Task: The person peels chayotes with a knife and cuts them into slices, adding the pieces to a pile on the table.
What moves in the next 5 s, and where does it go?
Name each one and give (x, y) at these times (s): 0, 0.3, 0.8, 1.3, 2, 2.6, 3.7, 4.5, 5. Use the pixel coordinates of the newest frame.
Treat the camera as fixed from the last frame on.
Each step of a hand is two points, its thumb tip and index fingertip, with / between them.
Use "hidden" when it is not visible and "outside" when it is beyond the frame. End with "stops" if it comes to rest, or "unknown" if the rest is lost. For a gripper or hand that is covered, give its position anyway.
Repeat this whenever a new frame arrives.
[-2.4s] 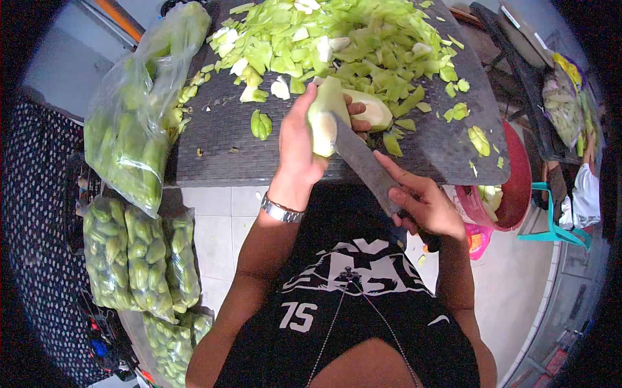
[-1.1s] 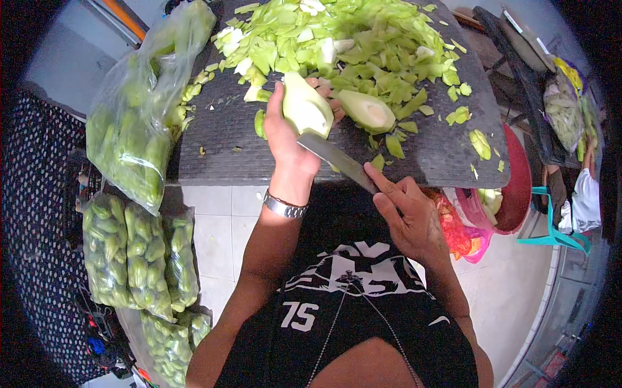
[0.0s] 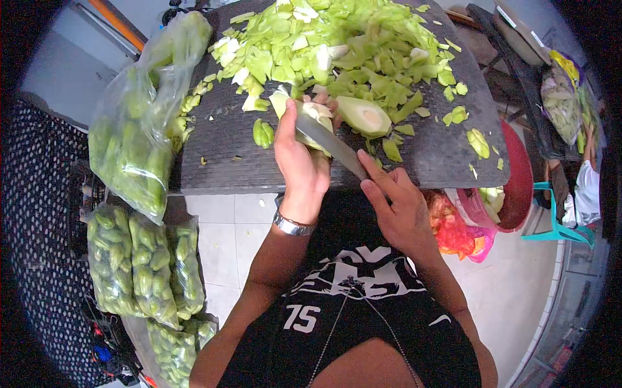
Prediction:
large kitchen knife: (348, 158) (347, 119) (388, 115) (397, 124) (422, 141) (418, 142) (344, 112) (323, 75) (338, 68)
peeled chayote half: (303, 118) (293, 119) (347, 46) hidden hidden hidden hidden hidden hidden
left hand: (280, 102)/(307, 96) (266, 106)/(288, 94) (343, 33)/(346, 30) (451, 41)/(445, 45) (324, 76)/(327, 70) (312, 47)/(338, 68) (324, 121)/(330, 111) (333, 126)/(335, 116) (335, 136)/(339, 112)
right hand: (367, 185)/(365, 154) (374, 146)/(373, 121) (406, 135)/(404, 121) (408, 137)/(405, 123) (424, 145)/(421, 140) (419, 148)/(414, 143) (353, 140)/(373, 128) (343, 122)/(350, 106) (348, 120)/(354, 112)

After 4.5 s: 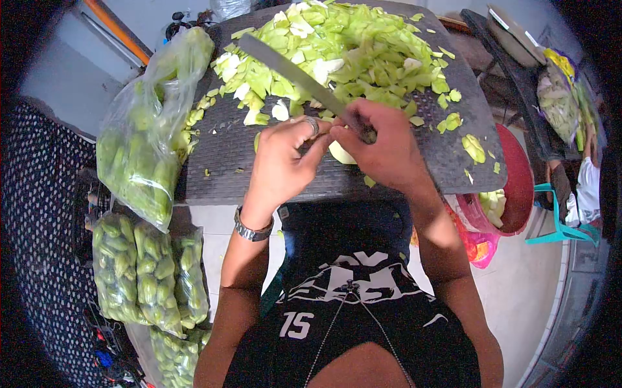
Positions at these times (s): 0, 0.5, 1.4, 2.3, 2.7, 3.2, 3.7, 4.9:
large kitchen knife: (316, 90) (330, 84) (318, 131) (333, 109) (339, 118) (329, 117) (377, 111) (371, 167)
peeled chayote half: (342, 151) (342, 151) (342, 151) (342, 151) (340, 137) (319, 138) (321, 145) (302, 131)
left hand: (326, 138)/(328, 129) (328, 147)/(332, 125) (249, 129)/(339, 109) (253, 154)/(323, 121) (287, 145)/(293, 146) (327, 147)/(304, 134) (339, 159)/(330, 125) (267, 112)/(296, 94)
right hand: (335, 134)/(342, 119) (340, 132)/(347, 124) (330, 149)/(363, 146) (352, 137)/(374, 135) (344, 148)/(371, 144) (341, 134)/(364, 134) (392, 134)/(409, 125) (382, 186)/(378, 159)

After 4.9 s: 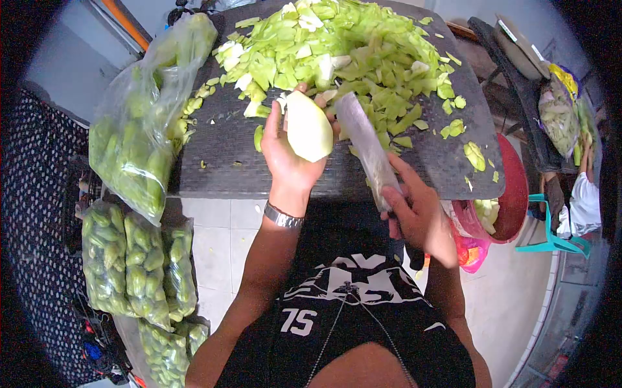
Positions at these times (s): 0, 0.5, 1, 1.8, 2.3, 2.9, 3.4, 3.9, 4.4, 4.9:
large kitchen knife: (377, 170) (371, 185) (370, 183) (365, 184) (357, 172) (358, 177) (356, 169) (358, 154) (350, 174) (352, 163)
peeled chayote half: (308, 127) (310, 122) (322, 128) (306, 119) (305, 119) (307, 119) (306, 128) (309, 126) (304, 119) (306, 132)
left hand: (273, 105)/(304, 88) (283, 94)/(307, 83) (303, 95)/(329, 91) (279, 95)/(302, 83) (273, 101)/(300, 90) (270, 98)/(298, 89) (264, 112)/(295, 100) (274, 107)/(299, 101) (261, 99)/(303, 90) (265, 112)/(295, 100)
right hand: (387, 190)/(384, 162) (385, 210)/(383, 169) (384, 205)/(379, 166) (380, 207)/(373, 170) (383, 211)/(377, 179) (384, 211)/(381, 184) (377, 202)/(375, 175) (374, 193)/(377, 165) (377, 210)/(375, 181) (369, 200)/(371, 171)

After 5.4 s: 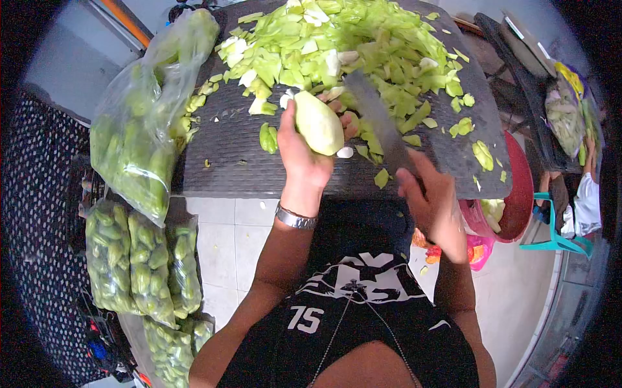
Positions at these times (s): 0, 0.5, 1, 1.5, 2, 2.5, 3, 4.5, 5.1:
large kitchen knife: (385, 136) (356, 177) (349, 174) (380, 147) (412, 139) (416, 143) (414, 143) (404, 135) (379, 91)
peeled chayote half: (318, 123) (303, 118) (297, 127) (326, 128) (414, 56) hidden hidden hidden hidden
left hand: (290, 101)/(321, 96) (251, 103)/(293, 87) (246, 121)/(287, 97) (311, 110)/(321, 104) (438, 67)/(421, 45) (383, 68)/(386, 71) (158, 91)/(154, 89) (188, 75)/(184, 54) (302, 86)/(316, 82)
right hand: (401, 170)/(399, 142) (382, 207)/(379, 176) (370, 204)/(370, 170) (392, 170)/(383, 175) (411, 158)/(405, 168) (415, 163)/(408, 169) (413, 163)/(404, 163) (408, 158)/(404, 160) (354, 121)/(355, 126)

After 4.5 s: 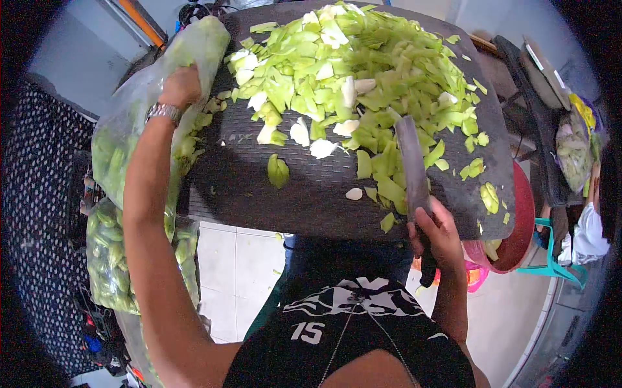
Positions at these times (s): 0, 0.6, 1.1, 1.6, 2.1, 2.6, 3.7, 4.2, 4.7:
large kitchen knife: (416, 184) (398, 148) (360, 212) (391, 205) (414, 199) (413, 158) (359, 218) (355, 198) (407, 151)
whole green chayote: hidden (345, 150) (360, 198) (383, 217) (340, 177) (357, 188) (363, 185) (367, 191) (343, 204)
left hand: (194, 88)/(191, 64) (318, 136)/(331, 126) (378, 232)/(379, 196) (373, 232)/(369, 195) (313, 149)/(347, 146) (346, 189)/(360, 168) (372, 222)/(359, 162) (372, 236)/(368, 193) (354, 237)/(351, 190)
right hand: (416, 210)/(412, 208) (369, 181)/(369, 179) (376, 240)/(398, 174) (389, 203)/(394, 161) (413, 172)/(399, 178) (404, 176)/(387, 191) (372, 244)/(404, 164) (382, 221)/(399, 166) (421, 172)/(432, 163)

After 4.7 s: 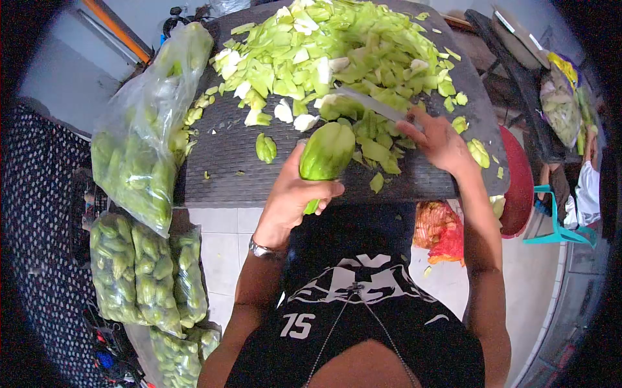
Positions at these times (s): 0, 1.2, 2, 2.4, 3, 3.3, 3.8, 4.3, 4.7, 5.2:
large kitchen knife: (384, 111) (339, 188) (348, 141) (384, 106) (375, 105) (391, 110) (362, 115) (331, 174) (336, 177) (358, 130)
whole green chayote: (326, 158) (332, 156) (348, 164) (324, 141) (344, 163) (321, 146) (332, 136) (336, 136) (341, 138) (337, 158)
left hand: (340, 188)/(332, 147) (317, 175)/(356, 170) (333, 181)/(371, 168) (346, 164)/(336, 126) (358, 191)/(342, 144) (303, 118)/(334, 125) (297, 121)/(322, 112) (314, 123)/(346, 119) (318, 125)/(344, 118) (322, 133)/(344, 136)
right hand: (400, 127)/(411, 120) (364, 199)/(384, 153) (378, 158)/(387, 139) (400, 121)/(419, 133) (390, 121)/(410, 128) (403, 118)/(410, 146) (347, 139)/(355, 159) (345, 198)/(370, 163) (355, 194)/(374, 162) (377, 144)/(392, 138)

